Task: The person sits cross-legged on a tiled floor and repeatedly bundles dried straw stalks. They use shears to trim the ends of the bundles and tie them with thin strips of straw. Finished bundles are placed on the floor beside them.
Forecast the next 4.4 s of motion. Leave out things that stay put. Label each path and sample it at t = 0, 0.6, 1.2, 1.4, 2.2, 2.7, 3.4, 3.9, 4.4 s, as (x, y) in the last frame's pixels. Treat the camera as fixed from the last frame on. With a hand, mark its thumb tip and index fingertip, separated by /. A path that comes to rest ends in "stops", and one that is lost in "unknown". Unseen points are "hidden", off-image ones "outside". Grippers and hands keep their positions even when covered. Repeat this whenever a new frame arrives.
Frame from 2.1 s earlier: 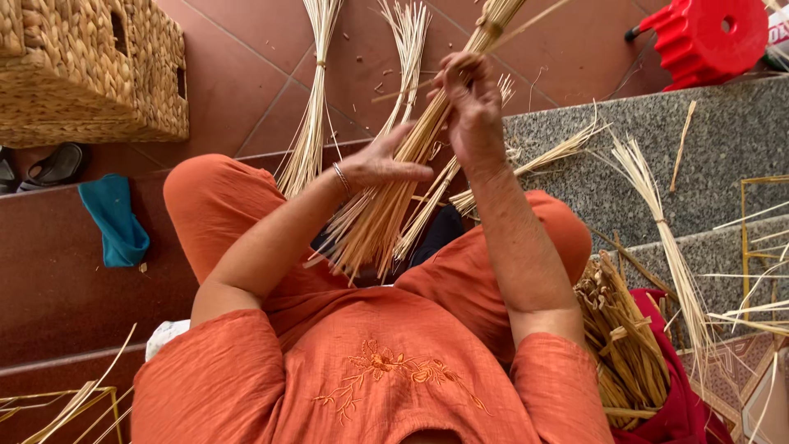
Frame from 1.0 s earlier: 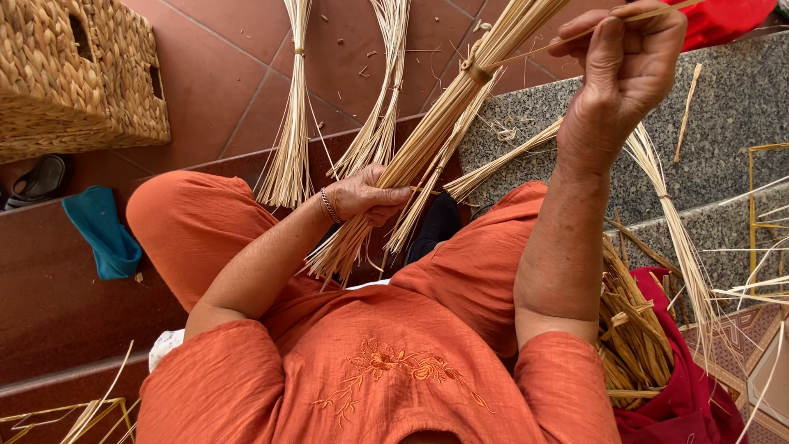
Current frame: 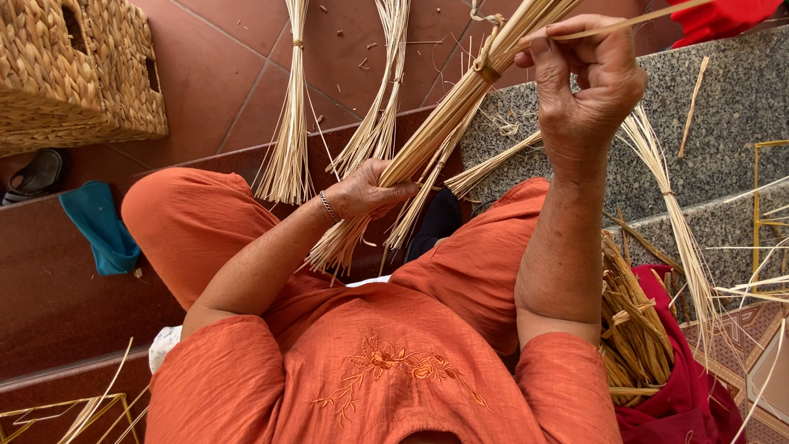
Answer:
thick tied straw bundle: (471, 86) (474, 87) (473, 82) (476, 82) (478, 84) (424, 54) (425, 55) (337, 129) (318, 124)
left hand: (414, 188)/(413, 196) (417, 187)/(418, 187) (419, 184)/(420, 180) (418, 184)/(422, 177) (424, 190)/(424, 178) (414, 165)/(401, 156) (418, 165)/(405, 151) (350, 77)/(358, 102) (311, 53)/(322, 73)
right hand: (540, 33)/(554, 30) (532, 32)/(539, 30) (513, 44)/(512, 46) (534, 31)/(537, 23) (536, 22)/(535, 38) (412, 96)/(418, 103) (419, 79)/(428, 93) (381, 159)/(389, 166) (377, 196)/(382, 202)

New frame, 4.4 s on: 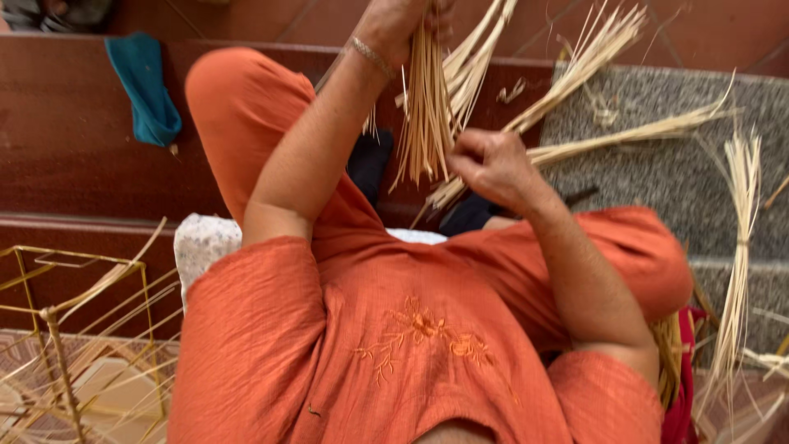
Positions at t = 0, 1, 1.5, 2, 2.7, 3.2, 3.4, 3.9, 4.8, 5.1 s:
thick tied straw bundle: (425, 55) outside outside outside outside stops
curved tied straw bundle: (481, 49) (481, 49) (481, 49) (481, 49) (481, 49) (481, 49) (481, 49) outside (449, 3) (449, 3)
long flat straw strip: hidden hidden hidden hidden hidden hidden hidden hidden (471, 135) (436, 145)
left hand: outside outside outside outside (371, 9)/outside outside (492, 62)/outside (425, 20)/outside (500, 112)/(496, 111) (501, 122)/(491, 111)
right hand: (457, 157)/(458, 165) (454, 164)/(455, 167) (475, 145)/(491, 142) (486, 114)/(494, 101) (490, 116)/(498, 96) (494, 129)/(503, 108) (488, 138)/(497, 120) (477, 165)/(488, 161) (730, 118)/(748, 104) (736, 128)/(750, 117)

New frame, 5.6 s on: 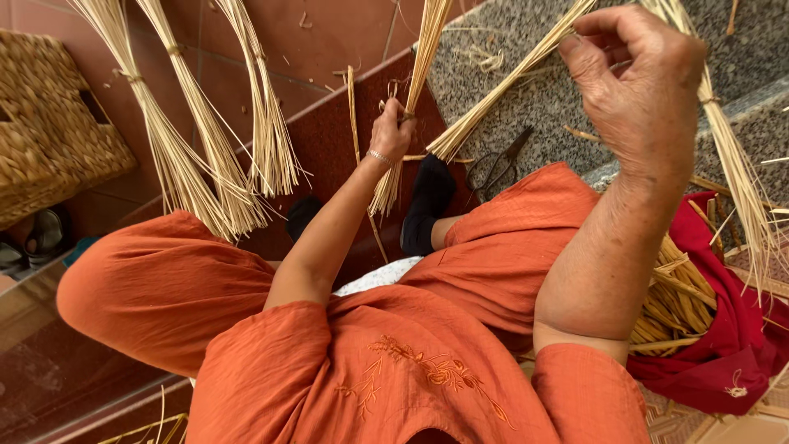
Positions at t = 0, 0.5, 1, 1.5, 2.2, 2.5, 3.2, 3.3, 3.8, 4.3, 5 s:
loose tan straw bundle: (413, 96) (458, 91) (437, 109) (439, 121) (399, 94) (395, 85) (389, 94) (392, 93) (395, 107) (311, 99) (304, 120)
left hand: (416, 113)/(406, 110) (420, 151)/(409, 148) (386, 174)/(399, 173) (376, 186)/(374, 175) (358, 164)/(356, 155) (354, 164)/(355, 155) (354, 166)/(354, 158) (355, 166)/(356, 158) (359, 166)/(359, 159) (334, 162)/(346, 155) (326, 158)/(339, 157)
right hand: (565, 40)/(574, 34) (527, 29)/outside (577, 32)/outside (646, 7)/outside outside outside outside outside (525, 53)/(517, 35) (552, 32)/(533, 47) (677, 113)/(664, 114)

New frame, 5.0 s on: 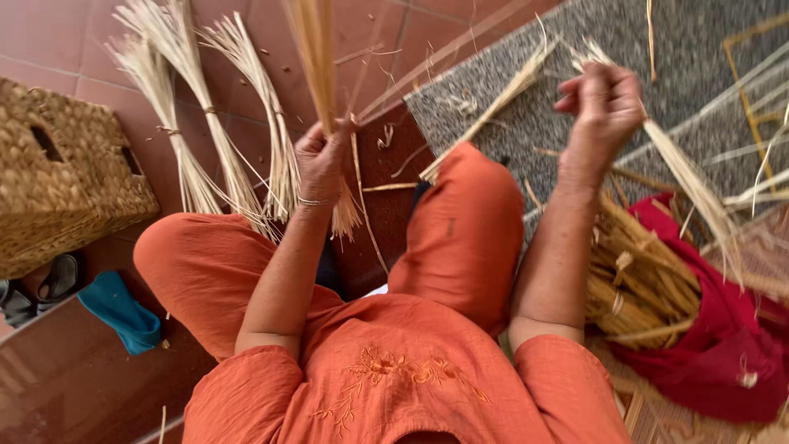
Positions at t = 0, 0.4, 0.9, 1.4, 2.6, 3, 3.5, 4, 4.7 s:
loose tan straw bundle: (324, 105) (324, 107) (341, 93) (348, 92) (297, 71) (265, 70) (290, 61) (284, 59) (253, 63)
black metal shears: hidden (495, 187) (492, 177) (526, 114) (365, 94) (316, 109) (339, 118) (353, 81) (364, 74)
left hand: (342, 124)/(351, 128) (345, 126)/(352, 134) (358, 132)/(361, 129) (363, 124)/(364, 120) (324, 102)/(318, 95) (291, 99)/(286, 93) (305, 97)/(305, 84) (302, 90)/(309, 90) (279, 82)/(286, 86)
right hand: (594, 67)/(587, 71) (456, 210)/(459, 208) (474, 195)/(497, 182) (545, 135)/(508, 106) (354, 138)/(373, 58) (331, 152)/(319, 80) (327, 137)/(329, 87) (344, 98)/(346, 56) (358, 93)/(362, 50)

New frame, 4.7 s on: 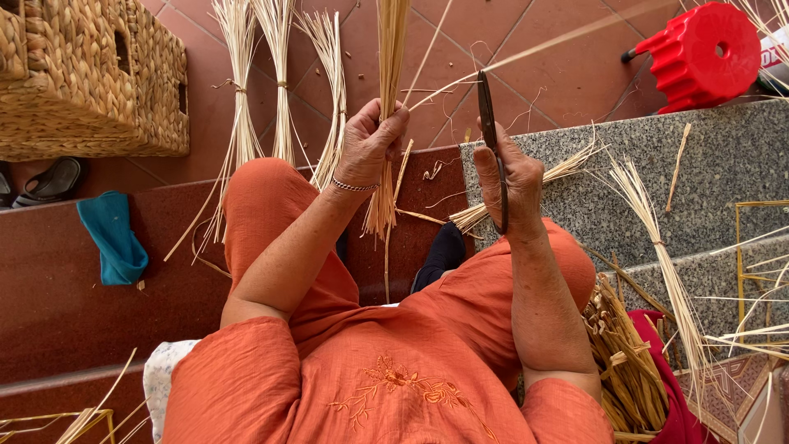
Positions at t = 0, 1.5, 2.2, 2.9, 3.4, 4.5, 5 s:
loose tan straw bundle: (388, 89) (401, 94) (405, 95) (423, 102) (420, 104) (418, 105) (410, 103)
black metal shears: (492, 142) (498, 137) (498, 137) (497, 137) (490, 147) (483, 138) (509, 143)
left hand: (403, 113)/(405, 117) (411, 124)/(408, 124) (415, 126)/(414, 126) (422, 132)/(415, 130) (422, 132)/(416, 131) (427, 134)/(432, 133) (424, 131)/(429, 130)
right hand: (478, 154)/(486, 118) (469, 158)/(504, 112) (465, 159)/(507, 112) (465, 156)/(507, 111) (469, 163)/(494, 125) (450, 151)/(501, 103) (485, 147)/(494, 124)

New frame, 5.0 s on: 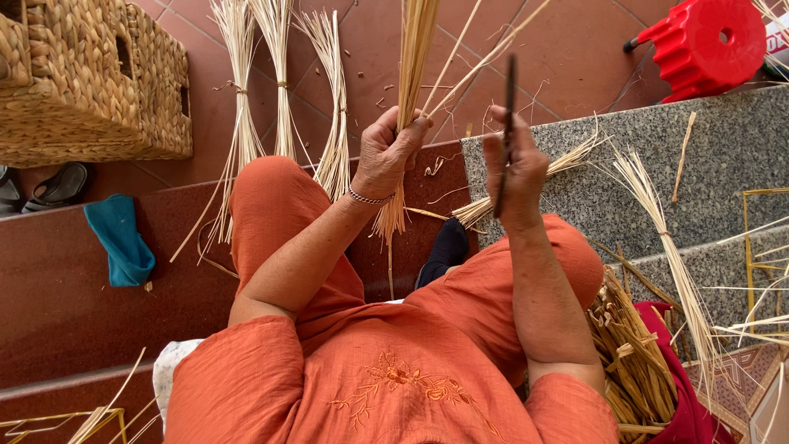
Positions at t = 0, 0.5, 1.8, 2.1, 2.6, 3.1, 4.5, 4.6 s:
loose tan straw bundle: (407, 96) (439, 110) (382, 96) (389, 93) (398, 96) (399, 97) (471, 127) (470, 123)
black metal shears: (508, 133) (517, 128) (481, 154) (447, 168) (444, 158) (442, 155) (549, 124) (561, 125)
left hand: (422, 124)/(427, 123) (444, 142)/(447, 139) (391, 92)/(400, 89) (400, 98)/(412, 93) (412, 104)/(420, 94) (411, 103)/(424, 90) (453, 156)/(461, 155) (453, 156)/(460, 149)
right hand: (483, 138)/(492, 115) (473, 121)/(497, 107) (463, 164)/(456, 148) (433, 169)/(435, 151) (433, 160)/(436, 158) (451, 151)/(428, 166) (509, 109)/(531, 101) (521, 107)/(541, 103)

